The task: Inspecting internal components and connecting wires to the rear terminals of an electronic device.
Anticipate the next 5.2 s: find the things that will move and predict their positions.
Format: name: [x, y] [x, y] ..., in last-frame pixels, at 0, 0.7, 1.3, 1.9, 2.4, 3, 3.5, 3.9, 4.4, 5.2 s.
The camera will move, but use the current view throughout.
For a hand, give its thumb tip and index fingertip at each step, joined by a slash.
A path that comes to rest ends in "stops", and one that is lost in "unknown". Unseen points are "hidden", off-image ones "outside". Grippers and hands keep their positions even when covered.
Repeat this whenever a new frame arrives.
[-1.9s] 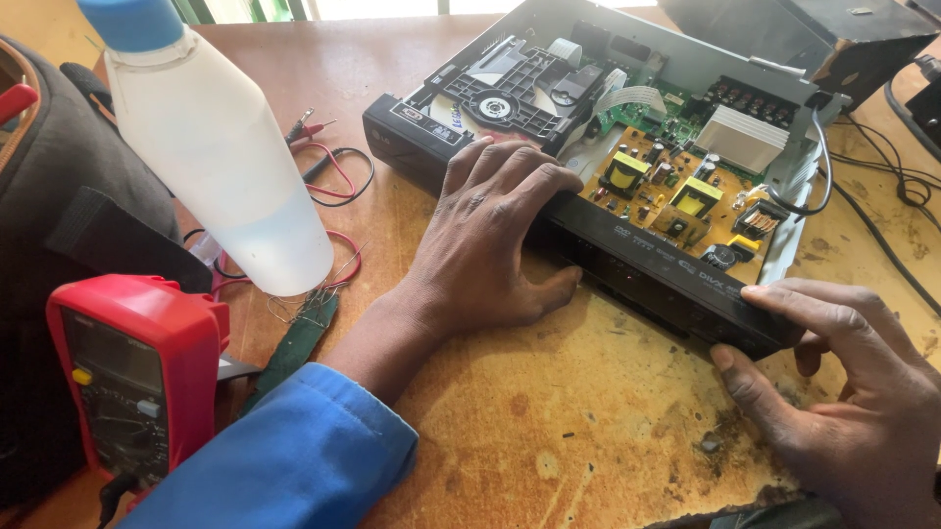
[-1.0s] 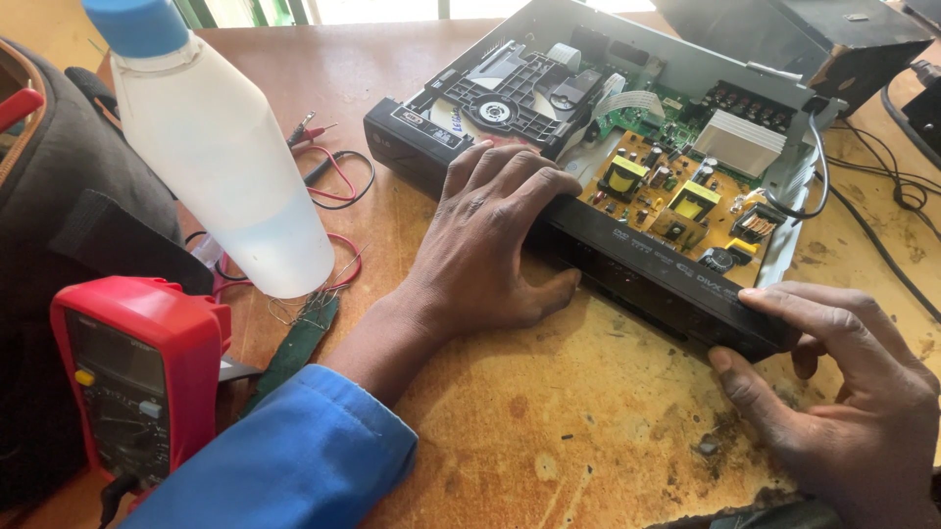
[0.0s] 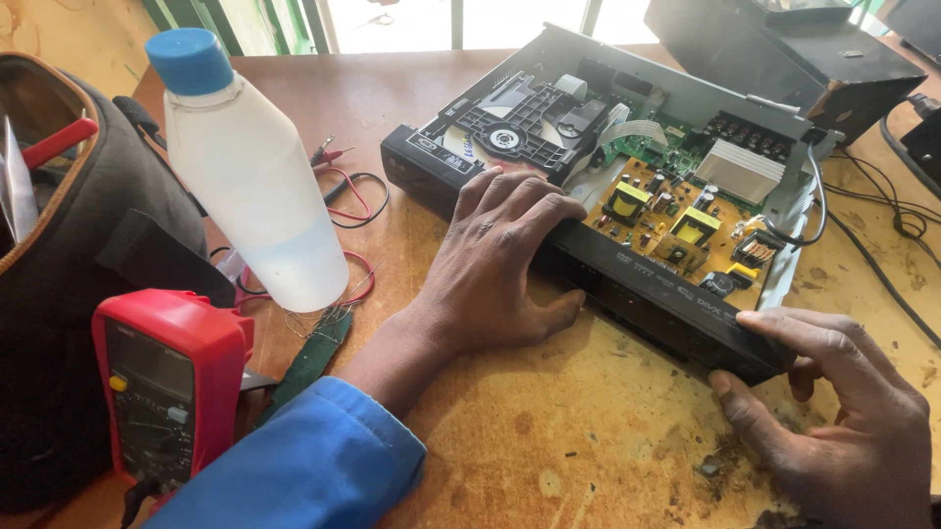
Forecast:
right hand: [721, 378]/[748, 321] [721, 379]/[752, 318] [723, 380]/[751, 317] [720, 386]/[754, 317] [718, 385]/[757, 319] [720, 383]/[757, 315] [722, 385]/[760, 316] [722, 386]/[760, 317] [715, 386]/[760, 317] [709, 349]/[763, 324]

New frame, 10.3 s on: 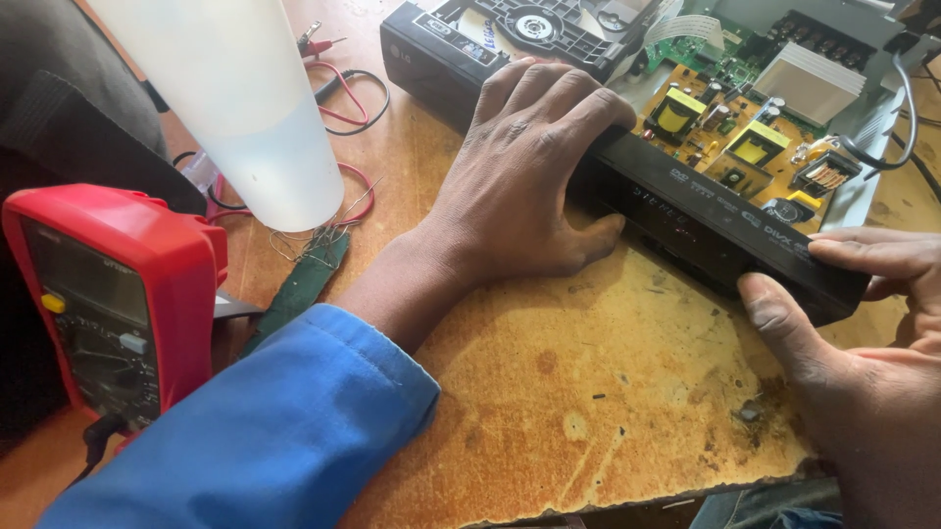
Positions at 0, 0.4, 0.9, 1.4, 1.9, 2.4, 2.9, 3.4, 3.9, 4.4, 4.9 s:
right hand: [755, 279]/[828, 250] [753, 277]/[826, 250] [750, 283]/[825, 249] [745, 294]/[827, 249] [771, 329]/[831, 252] [776, 315]/[836, 255] stops

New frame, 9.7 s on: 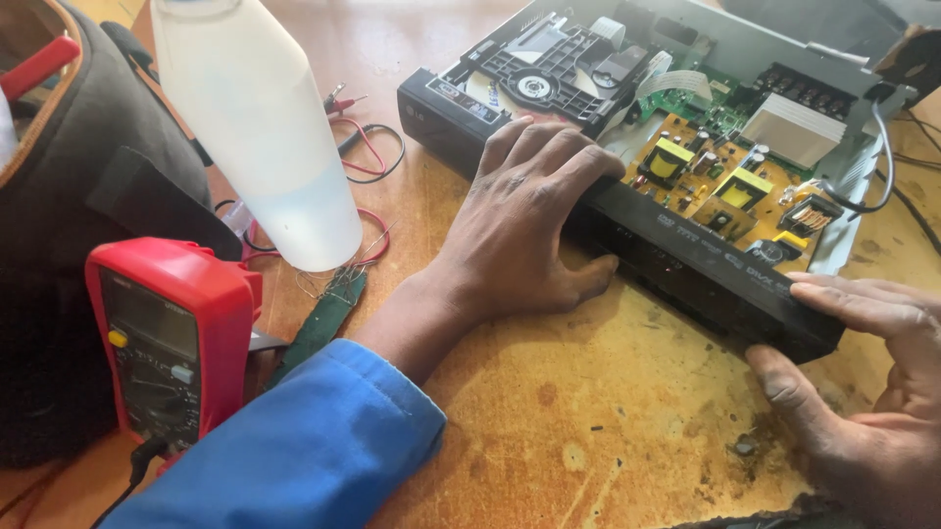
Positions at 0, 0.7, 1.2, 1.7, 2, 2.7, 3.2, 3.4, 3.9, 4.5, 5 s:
open DVD player: [657, 154] [663, 153] [670, 155] [615, 164] [591, 145] [580, 151] [637, 126] stops
thin black speaker wire: [919, 159] [919, 159] [919, 159] [919, 159] [919, 159] [891, 197] [820, 310] [822, 313] [824, 310] [830, 306] [825, 321]
left hand: [611, 270]/[615, 178] [678, 223]/[598, 115] [656, 109]/[489, 108] outside/[510, 26] outside/[528, 0] outside [816, 266]/[805, 205] [817, 271]/[814, 204] [819, 263]/[819, 177] [816, 267]/[817, 177] [799, 247]/[787, 203]
right hand: [758, 347]/[810, 294] outside/[916, 78] outside/[897, 121] [881, 292]/[838, 282] [808, 396]/[762, 370] [875, 255]/[852, 267] [809, 266]/[793, 261] [814, 266]/[805, 265] [815, 269]/[806, 273] [839, 252]/[844, 261] [827, 258]/[851, 279]

